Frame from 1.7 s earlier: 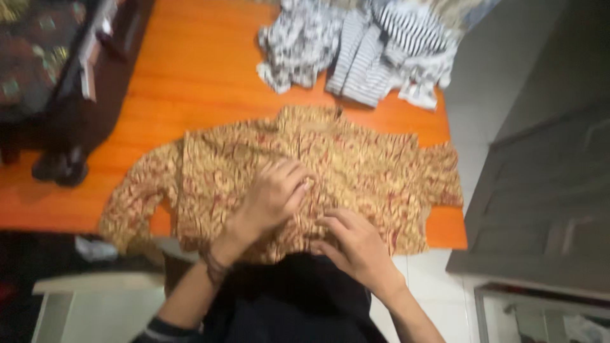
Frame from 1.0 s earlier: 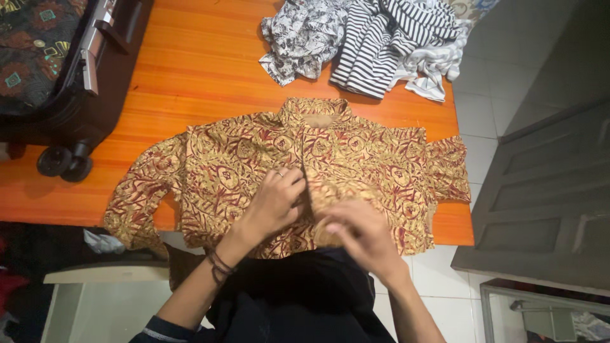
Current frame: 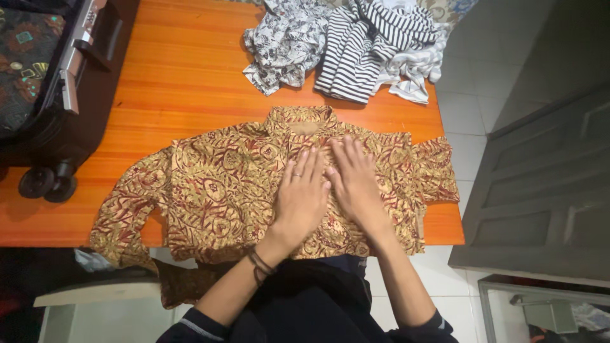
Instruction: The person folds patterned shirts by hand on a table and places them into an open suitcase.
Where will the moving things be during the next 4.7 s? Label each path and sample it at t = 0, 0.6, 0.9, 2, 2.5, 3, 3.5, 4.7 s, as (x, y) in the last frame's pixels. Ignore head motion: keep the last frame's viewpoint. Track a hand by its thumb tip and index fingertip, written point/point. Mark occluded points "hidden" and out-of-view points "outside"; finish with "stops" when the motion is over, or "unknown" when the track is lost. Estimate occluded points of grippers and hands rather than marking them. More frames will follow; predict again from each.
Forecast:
gold and maroon batik shirt: (291, 186) (295, 183) (298, 183) (284, 188) (279, 188) (281, 189) (275, 186) (287, 206)
left hand: (329, 181)/(319, 151) (331, 184)/(321, 153) (326, 191)/(325, 156) (182, 186)/(176, 185) (178, 182)/(170, 177) (183, 184)/(183, 184) (150, 177)/(162, 180) (168, 251)/(181, 252)
right hand: (330, 168)/(337, 140) (373, 163)/(400, 143) (345, 164)/(369, 136) (298, 183)/(316, 151) (288, 187)/(302, 162) (350, 170)/(360, 159) (401, 172)/(405, 181) (420, 249)/(423, 262)

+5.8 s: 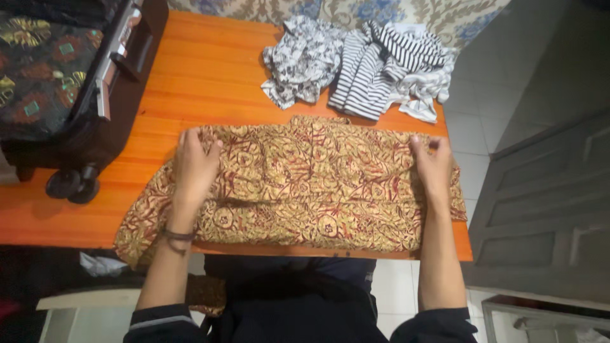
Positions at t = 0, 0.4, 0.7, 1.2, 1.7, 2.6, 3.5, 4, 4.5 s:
gold and maroon batik shirt: (310, 189) (311, 194) (313, 193) (309, 188) (306, 186) (348, 145) (292, 192) (322, 128) (311, 146)
left hand: (221, 144)/(201, 128) (331, 159)/(330, 135) (332, 162)/(330, 136) (249, 139)/(224, 118) (237, 134)/(231, 132) (207, 166)/(227, 149) (109, 180)/(121, 169) (183, 35)/(184, 22) (295, 196)/(284, 189)
right hand: (413, 140)/(423, 141) (328, 158)/(331, 129) (358, 150)/(382, 130) (359, 148)/(383, 131) (342, 143)/(357, 121) outside/(494, 7) (497, 136)/(482, 130) (469, 78)/(464, 69) (348, 189)/(360, 171)

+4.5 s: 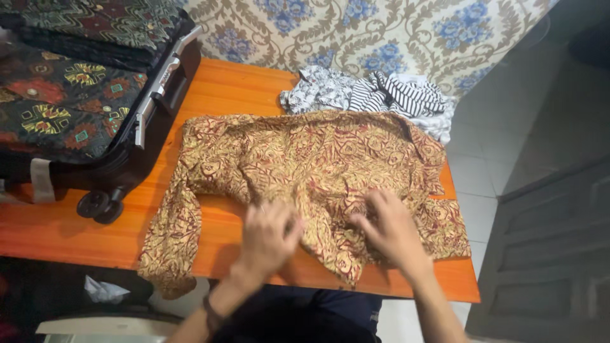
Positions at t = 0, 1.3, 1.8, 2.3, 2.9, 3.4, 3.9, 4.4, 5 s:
gold and maroon batik shirt: (319, 176) (320, 189) (324, 179) (311, 179) (301, 173) (276, 174) (286, 181) (294, 194) (308, 213)
left hand: (303, 222)/(293, 215) (255, 180)/(258, 172) (257, 147)/(255, 134) (305, 231)/(312, 225) (312, 266)/(314, 240) (158, 290)/(171, 291) (292, 264)/(270, 220) (210, 259)/(229, 234) (190, 290)/(211, 269)
right hand: (353, 218)/(364, 201) (451, 186)/(450, 178) (491, 169)/(496, 161) (368, 262)/(371, 249) (330, 275)/(315, 254) (350, 235)/(347, 224) (345, 199)/(355, 172) (380, 211)/(380, 213) (431, 276)/(431, 270)

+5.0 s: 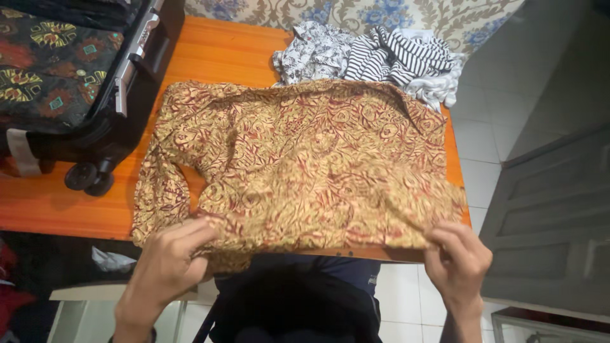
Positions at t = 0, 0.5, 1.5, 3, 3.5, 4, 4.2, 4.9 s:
gold and maroon batik shirt: (310, 171) (320, 186) (328, 185) (318, 181) (324, 182) (323, 180) (315, 182) (307, 189)
left hand: (195, 248)/(214, 228) (186, 210)/(167, 192) (247, 7)/outside (167, 146)/(146, 135) (226, 177)/(219, 141) (180, 171)/(153, 138) (127, 175)/(83, 153) (128, 189)/(112, 171)
right hand: (435, 232)/(435, 225) (357, 224)/(358, 209) (323, 203)/(329, 187) stops

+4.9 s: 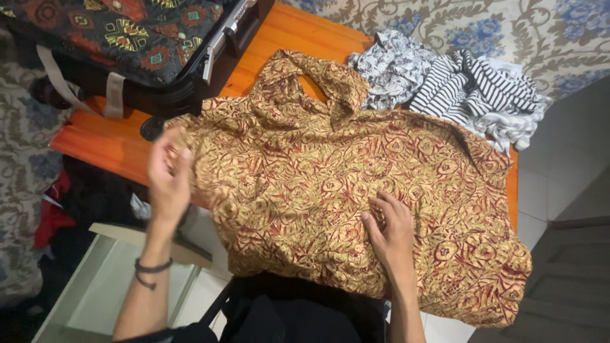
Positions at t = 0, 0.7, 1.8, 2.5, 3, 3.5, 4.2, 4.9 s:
gold and maroon batik shirt: (353, 195) (348, 193) (349, 197) (341, 195) (344, 195) (343, 185) (347, 187) (346, 180)
left hand: (189, 153)/(178, 133) (293, 186)/(281, 160) (330, 203)/(326, 180) (327, 213)/(326, 177) (338, 188)/(334, 156) (335, 186)/(334, 153) (328, 124)/(322, 113) (335, 24)/(342, 12)
right hand: (364, 215)/(373, 201) (358, 217)/(376, 192) (380, 220)/(399, 198) (436, 235)/(468, 222) (458, 213)/(492, 206) (510, 181)/(534, 173) (435, 158)/(449, 145) (362, 157)/(386, 132)

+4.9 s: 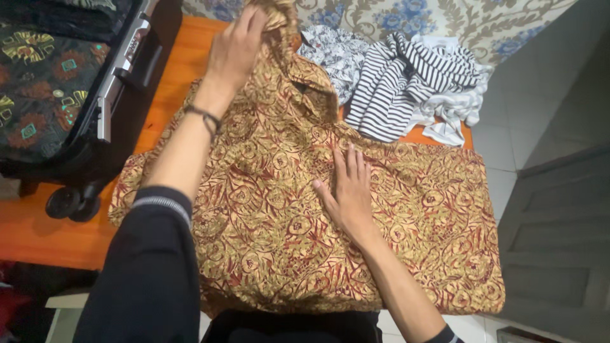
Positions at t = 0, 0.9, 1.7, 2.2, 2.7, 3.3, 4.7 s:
gold and maroon batik shirt: (305, 210) (307, 217) (309, 215) (305, 223) (314, 222) (313, 222) (302, 219)
left hand: (254, 38)/(257, 24) (231, 144)/(216, 115) (295, 185)/(286, 152) (315, 222)/(313, 194) (250, 195)/(230, 164) (291, 216)/(272, 182) (282, 218)/(264, 184)
right hand: (315, 182)/(336, 150) (318, 188)/(342, 158) (431, 175)/(455, 158) (400, 196)/(414, 179) (330, 230)/(343, 198) (336, 229)/(353, 198) (506, 259)/(518, 266)

